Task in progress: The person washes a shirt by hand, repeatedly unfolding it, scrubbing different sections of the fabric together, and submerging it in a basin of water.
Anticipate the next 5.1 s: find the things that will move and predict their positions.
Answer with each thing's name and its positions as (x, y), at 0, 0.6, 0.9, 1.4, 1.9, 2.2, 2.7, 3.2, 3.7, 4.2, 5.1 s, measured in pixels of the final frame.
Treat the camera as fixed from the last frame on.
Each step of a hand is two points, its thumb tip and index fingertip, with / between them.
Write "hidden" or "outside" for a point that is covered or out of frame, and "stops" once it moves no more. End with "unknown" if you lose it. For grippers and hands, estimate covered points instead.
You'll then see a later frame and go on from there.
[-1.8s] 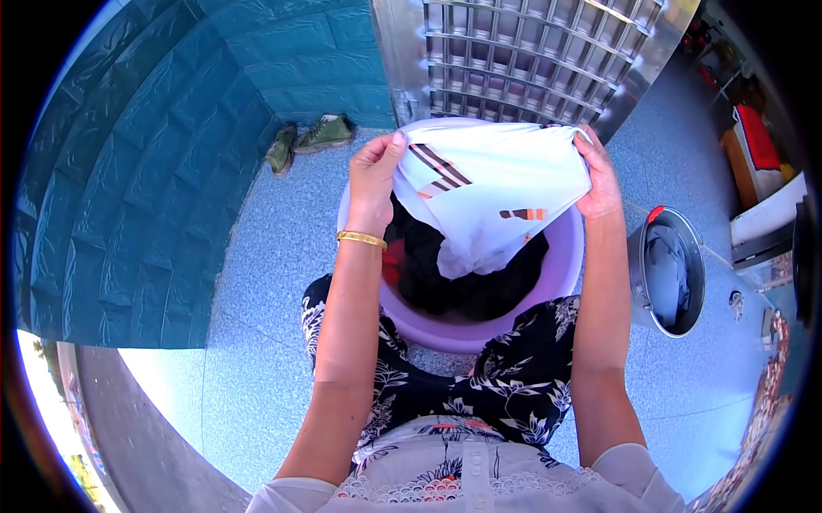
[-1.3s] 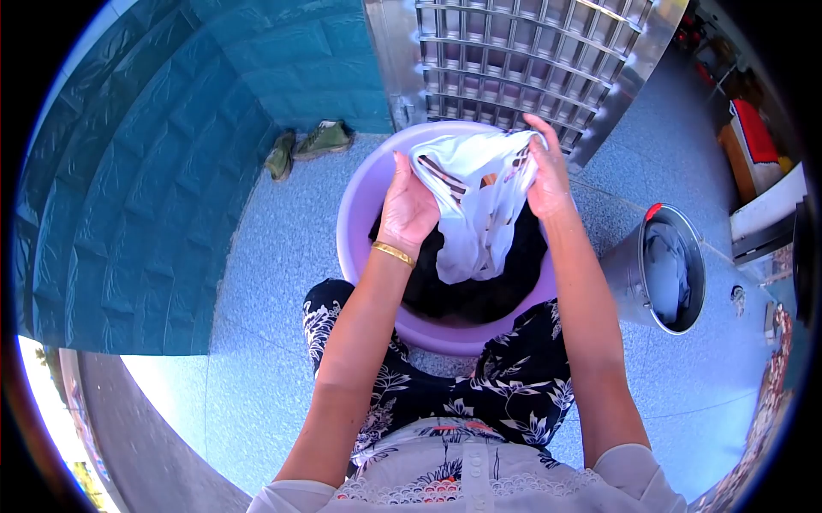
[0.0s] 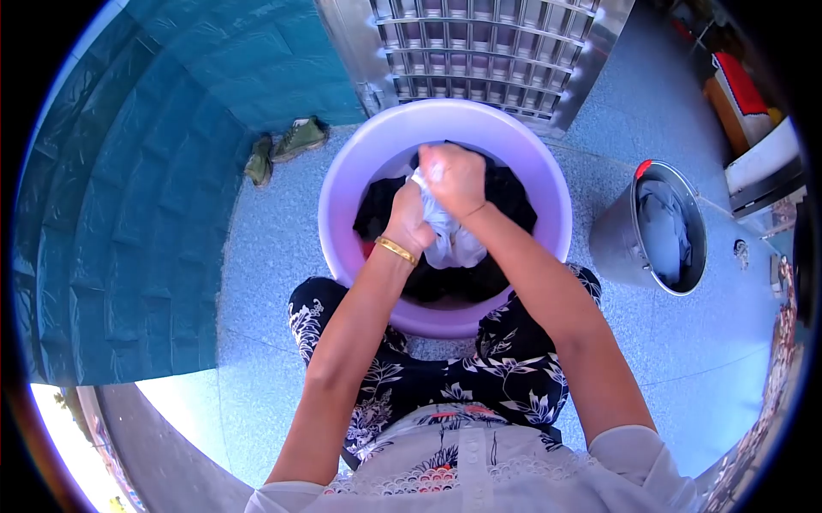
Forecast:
left hand: (426, 166)/(441, 166) (445, 197)/(431, 192) (368, 150)/(400, 146) (416, 169)/(430, 169) (398, 151)/(405, 171) (370, 147)/(404, 164) (435, 167)/(434, 181) (469, 190)/(464, 181) (463, 185)/(461, 181) (383, 146)/(388, 148) (394, 171)/(403, 174)
right hand: (422, 155)/(432, 165) (530, 100)/(524, 86) (429, 153)/(418, 144) (416, 167)/(423, 174) (427, 171)/(430, 187) (438, 199)/(443, 209) (476, 131)/(476, 142) (520, 111)/(518, 125) (511, 122)/(509, 136) (468, 153)/(468, 141) (379, 217)/(396, 219)

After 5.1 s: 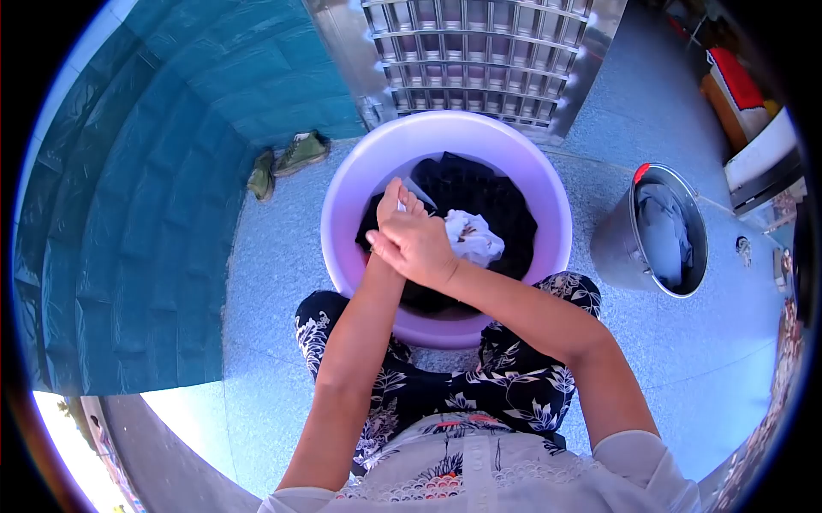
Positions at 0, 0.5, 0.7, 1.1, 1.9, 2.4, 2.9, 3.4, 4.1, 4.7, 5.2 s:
left hand: (393, 186)/(402, 189) (404, 195)/(418, 196) (430, 163)/(445, 173) (425, 92)/(447, 112) (259, 29)/(279, 44) (219, 30)/(242, 30) (211, 46)/(228, 28) (276, 121)/(284, 116) (462, 234)/(468, 239) (460, 216)/(460, 224) (498, 245)/(475, 246)
right hand: (380, 232)/(397, 234) (391, 221)/(410, 228) (452, 144)/(459, 159) (468, 170)/(464, 163) (650, 63)/(630, 62) (645, 34)/(633, 41) (648, 60)/(639, 68) (648, 51)/(634, 58) (639, 71)/(629, 102) (617, 92)/(611, 128) (603, 114)/(596, 147)

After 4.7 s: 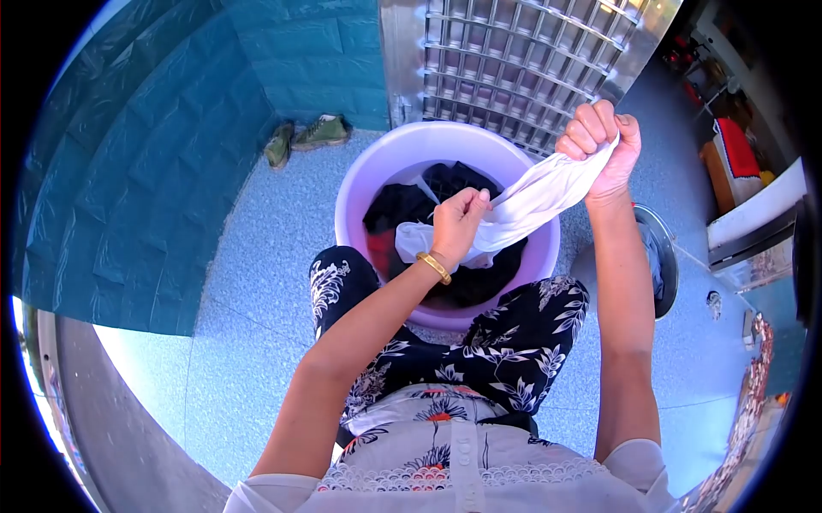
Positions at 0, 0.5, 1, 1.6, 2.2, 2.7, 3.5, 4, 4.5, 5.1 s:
left hand: (488, 198)/(485, 207) (509, 232)/(490, 230) (484, 209)/(478, 204) (431, 128)/(424, 132) (422, 165)/(427, 154) (416, 158)/(414, 156) (429, 132)/(435, 127) (467, 157)/(464, 166) (503, 256)/(496, 254) (481, 289)/(481, 288)
right hand: (625, 121)/(617, 144) (615, 132)/(606, 154) (615, 133)/(610, 158) (560, 218)/(566, 198) (571, 216)/(576, 210) (572, 220)/(572, 215) (579, 186)/(582, 177) (584, 190)/(582, 189) (566, 252)/(565, 249) (534, 311)/(537, 314)

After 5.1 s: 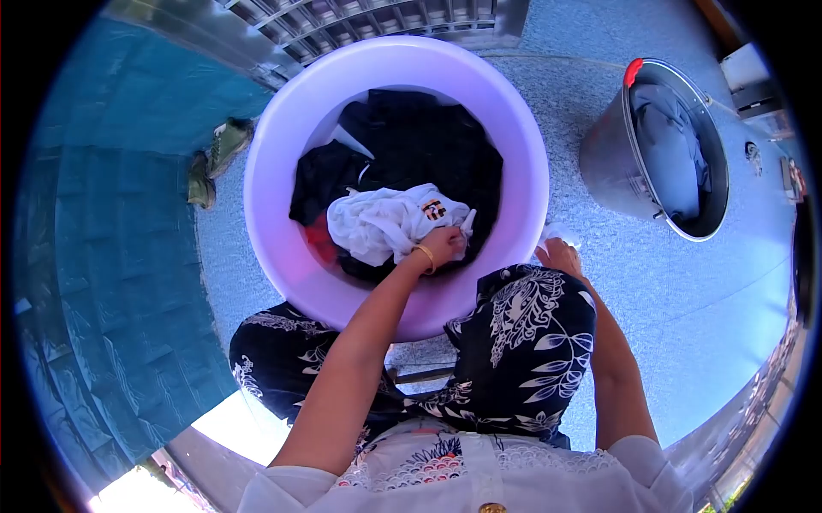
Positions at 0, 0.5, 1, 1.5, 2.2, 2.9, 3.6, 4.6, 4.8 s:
left hand: (459, 247)/(462, 241) (349, 163)/(366, 190) (261, 189)/(282, 205) (222, 192)/(235, 211) (301, 178)/(319, 180) (304, 183)/(322, 174) (279, 194)/(288, 204) (257, 180)/(280, 185) (276, 186)/(291, 202)
right hand: (541, 248)/(547, 245) (561, 224)/(563, 233) (269, 252)/(273, 243) (306, 206)/(312, 210) (265, 205)/(294, 205) (292, 148)/(314, 156) (252, 246)/(278, 246) (238, 276)/(250, 263) (276, 170)/(297, 177)

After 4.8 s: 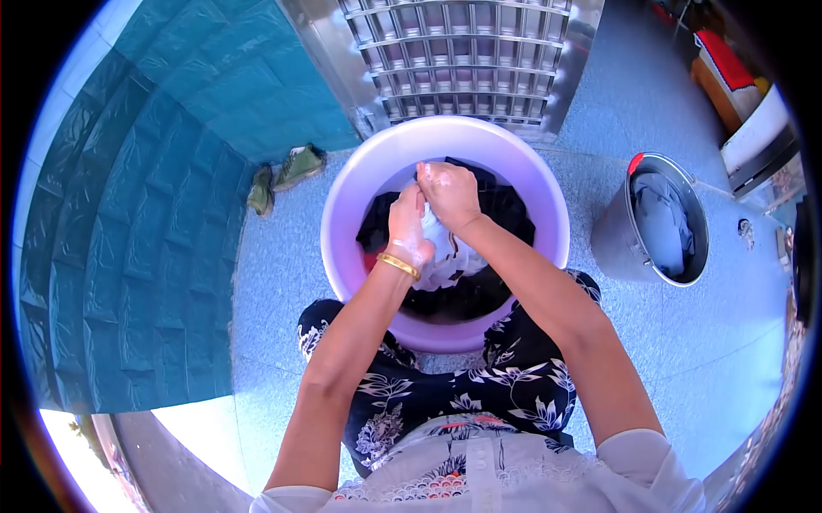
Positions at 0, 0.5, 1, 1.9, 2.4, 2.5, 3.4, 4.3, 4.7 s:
left hand: (414, 185)/(422, 198) (406, 181)/(411, 196) (450, 196)/(443, 196) (417, 186)/(432, 185) (424, 188)/(437, 187) (413, 182)/(424, 185) (382, 159)/(379, 158) (406, 177)/(400, 196) (421, 183)/(423, 194)
right hand: (420, 174)/(428, 185) (400, 192)/(406, 200) (443, 135)/(443, 161) (422, 176)/(432, 184) (428, 173)/(434, 178) (402, 193)/(415, 204) (439, 179)/(439, 169) (375, 251)/(384, 254) (424, 165)/(425, 187)

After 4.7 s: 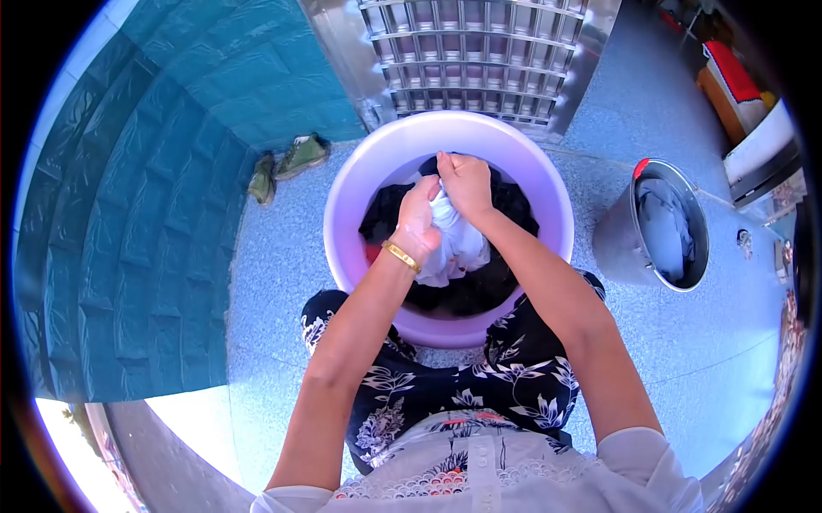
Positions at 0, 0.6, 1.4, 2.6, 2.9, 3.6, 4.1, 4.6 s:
left hand: (432, 176)/(434, 187) (420, 168)/(413, 184) (305, 137)/(325, 122) (431, 177)/(443, 178) (416, 176)/(421, 189) (363, 152)/(383, 142) (426, 171)/(437, 178) (435, 165)/(443, 174)
right hand: (436, 158)/(436, 180) (385, 231)/(400, 239) (441, 224)/(441, 217) (432, 166)/(439, 180) (391, 229)/(402, 234) (460, 158)/(453, 142) (428, 171)/(437, 183) (442, 156)/(451, 167)

